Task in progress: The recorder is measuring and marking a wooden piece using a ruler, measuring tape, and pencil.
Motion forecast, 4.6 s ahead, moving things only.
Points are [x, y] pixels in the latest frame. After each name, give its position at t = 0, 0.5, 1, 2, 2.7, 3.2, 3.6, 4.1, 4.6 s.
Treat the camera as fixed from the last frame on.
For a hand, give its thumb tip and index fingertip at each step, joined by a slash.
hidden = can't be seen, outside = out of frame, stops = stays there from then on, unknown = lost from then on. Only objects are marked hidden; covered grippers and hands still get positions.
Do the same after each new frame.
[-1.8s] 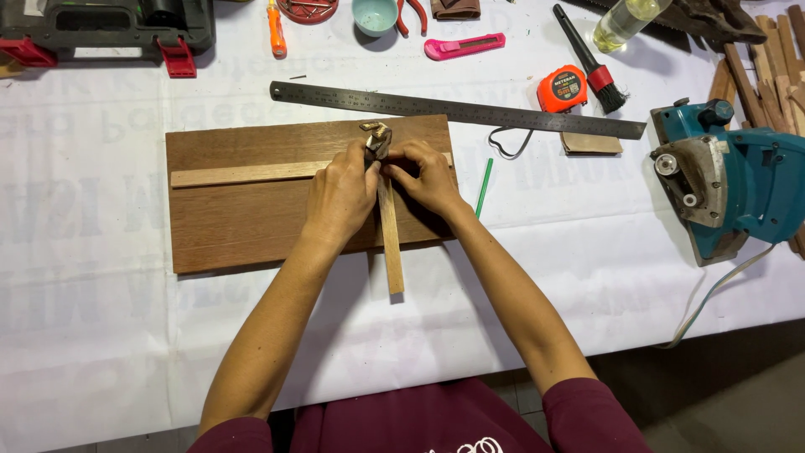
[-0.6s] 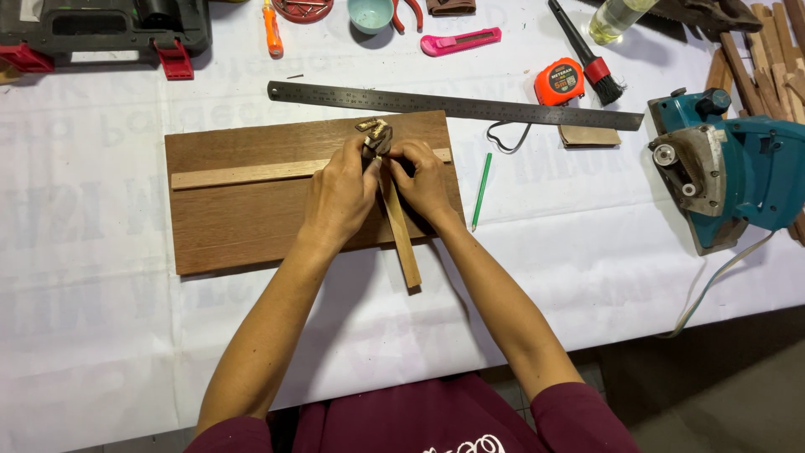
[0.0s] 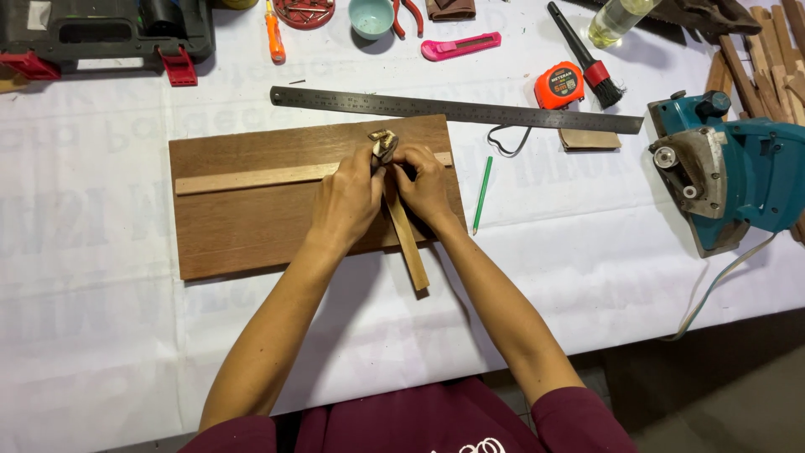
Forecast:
claw hammer: [381, 148] [382, 146] [359, 154] [371, 157] [368, 153] [384, 146] [384, 146] [380, 151] [381, 138]
left hand: [380, 171]/[369, 147] [377, 166]/[367, 143] [374, 176]/[364, 170] [395, 187]/[375, 168] [376, 174]/[365, 156] [388, 169]/[374, 134] [378, 168]/[370, 135] [372, 175]/[365, 144] [382, 164]/[369, 131]

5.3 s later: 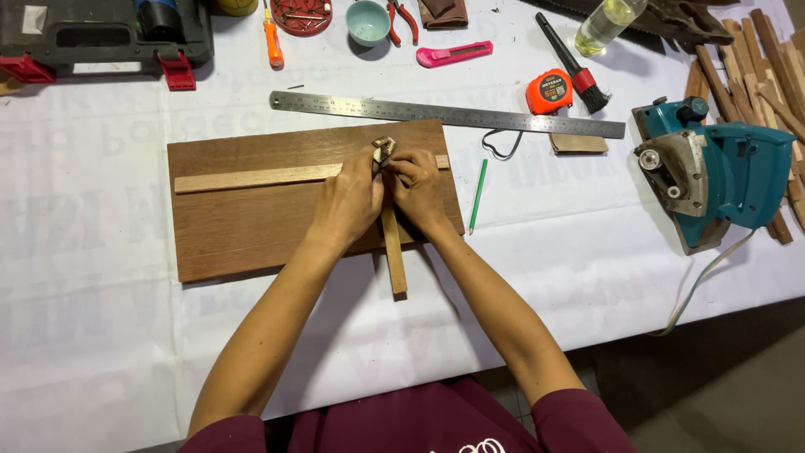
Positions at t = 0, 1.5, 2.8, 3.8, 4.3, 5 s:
claw hammer: [381, 154] [329, 142] [313, 110] [350, 183] [374, 200] [456, 190]
short wooden strip: [391, 234] [396, 211] [380, 184] [379, 176] stops
long wooden strip: [312, 174] [317, 158] [306, 129] stops
left hand: [375, 177]/[366, 146] [311, 167]/[315, 144] [309, 137]/[301, 124] [346, 204]/[334, 184] [377, 223]/[360, 198] [452, 214]/[444, 190]
right hand: [390, 173]/[387, 167] [395, 157]/[389, 140] [380, 122]/[369, 106] [380, 189]/[371, 165] [402, 214]/[396, 186] [480, 212]/[480, 181]

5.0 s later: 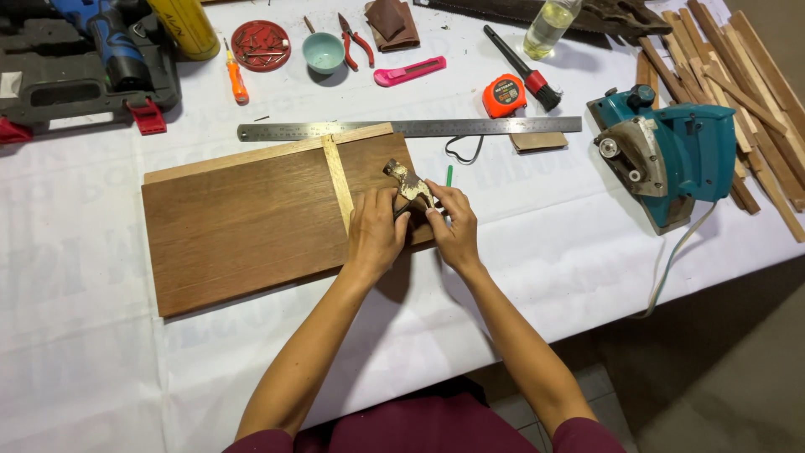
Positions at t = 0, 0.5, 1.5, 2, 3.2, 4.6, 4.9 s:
claw hammer: [407, 193] [490, 173] [503, 186] [490, 191] stops
short wooden strip: [341, 189] [341, 189] [341, 189] [346, 192] [355, 179] [360, 226] [364, 222]
long wooden strip: [272, 152] [272, 152] [272, 152] [277, 150] [276, 143] [286, 184] [291, 181]
left hand: [406, 215]/[394, 193] [494, 191]/[488, 171] [435, 191]/[426, 162] [322, 223]/[311, 203] [345, 186]/[332, 164] [356, 225]/[350, 202] [382, 196]/[382, 177]
right hand: [432, 210]/[428, 181] [521, 188]/[518, 164] [468, 187]/[462, 163] [332, 226]/[351, 188] [340, 202]/[349, 178] [362, 245]/[365, 220] [388, 219]/[388, 192]

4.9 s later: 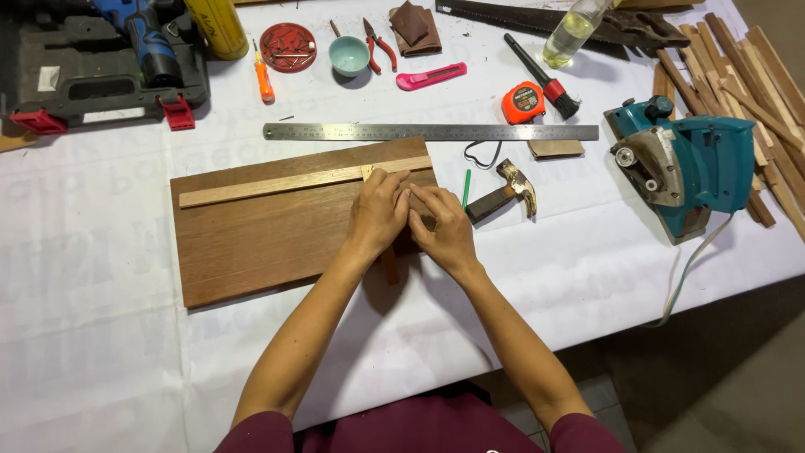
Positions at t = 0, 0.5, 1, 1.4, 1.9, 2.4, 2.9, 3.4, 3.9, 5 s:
orange tape measure: [523, 103] [523, 103] [523, 103] [523, 103] [528, 105] [525, 108] [525, 76] [518, 41] [512, 48] [357, 235]
left hand: [405, 191]/[406, 172] [438, 134]/[443, 120] [438, 139]/[439, 124] [434, 120]/[436, 98] [514, 121]/[525, 88] [518, 130]/[529, 83] [518, 101]/[531, 46] [519, 67]/[521, 8] [519, 74]/[517, 2] [368, 246]/[343, 206]
right hand: [412, 213]/[413, 187] [451, 144]/[454, 120] [449, 140]/[451, 116] [456, 126]/[458, 101] [540, 118]/[549, 92] [543, 118]/[544, 107] [548, 85]/[550, 70] [544, 47]/[548, 29] [545, 45]/[546, 29] [380, 224]/[377, 217]

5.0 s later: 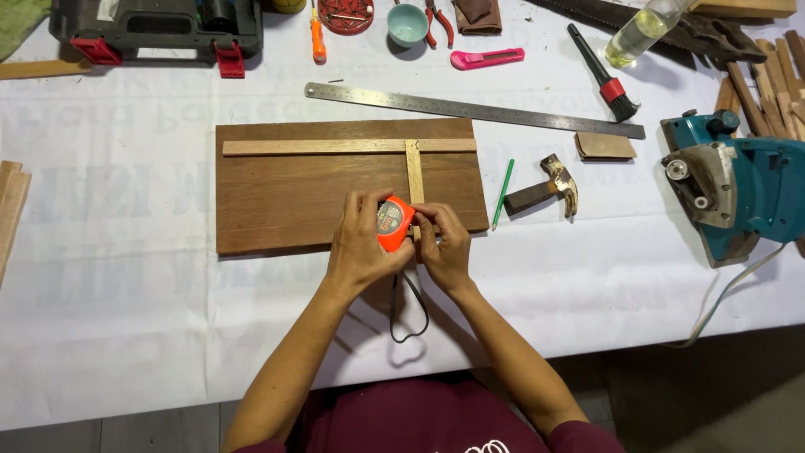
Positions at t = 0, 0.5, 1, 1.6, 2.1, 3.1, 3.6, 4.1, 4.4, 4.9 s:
orange tape measure: [392, 223] [364, 229] [347, 207] [331, 171] [341, 143] [353, 133] [350, 130] [348, 134] [336, 136] [324, 137]
left hand: [404, 236]/[385, 191] [374, 246]/[361, 197] [355, 230]/[351, 179] [338, 201]/[350, 155] [344, 182]/[364, 142] [353, 162]/[373, 136] [354, 163]/[370, 136] [349, 173]/[371, 140] [339, 173]/[359, 139] [324, 174]/[344, 140]
right hand: [419, 215]/[417, 207] [403, 213]/[401, 208] [405, 201]/[397, 194] [402, 188]/[400, 180] [400, 166]/[401, 150] [415, 165]/[410, 155] [397, 168]/[403, 155] [389, 171]/[385, 152] [392, 178]/[382, 153] [397, 181]/[384, 150]

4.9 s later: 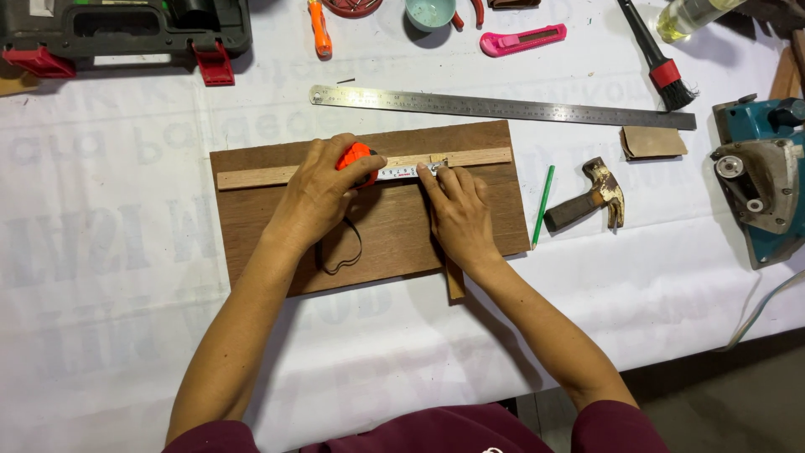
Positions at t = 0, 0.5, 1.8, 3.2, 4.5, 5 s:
orange tape measure: [358, 164] [345, 165] [346, 168] [339, 163] stops
left hand: [356, 200]/[381, 162] [344, 200]/[368, 164] [339, 200]/[363, 161] [331, 187]/[358, 158] [331, 193]/[353, 158] [334, 187]/[354, 151]
right hand: [435, 196]/[423, 165] [435, 198]/[423, 163] [380, 219]/[397, 170] [376, 212]/[381, 171] stops

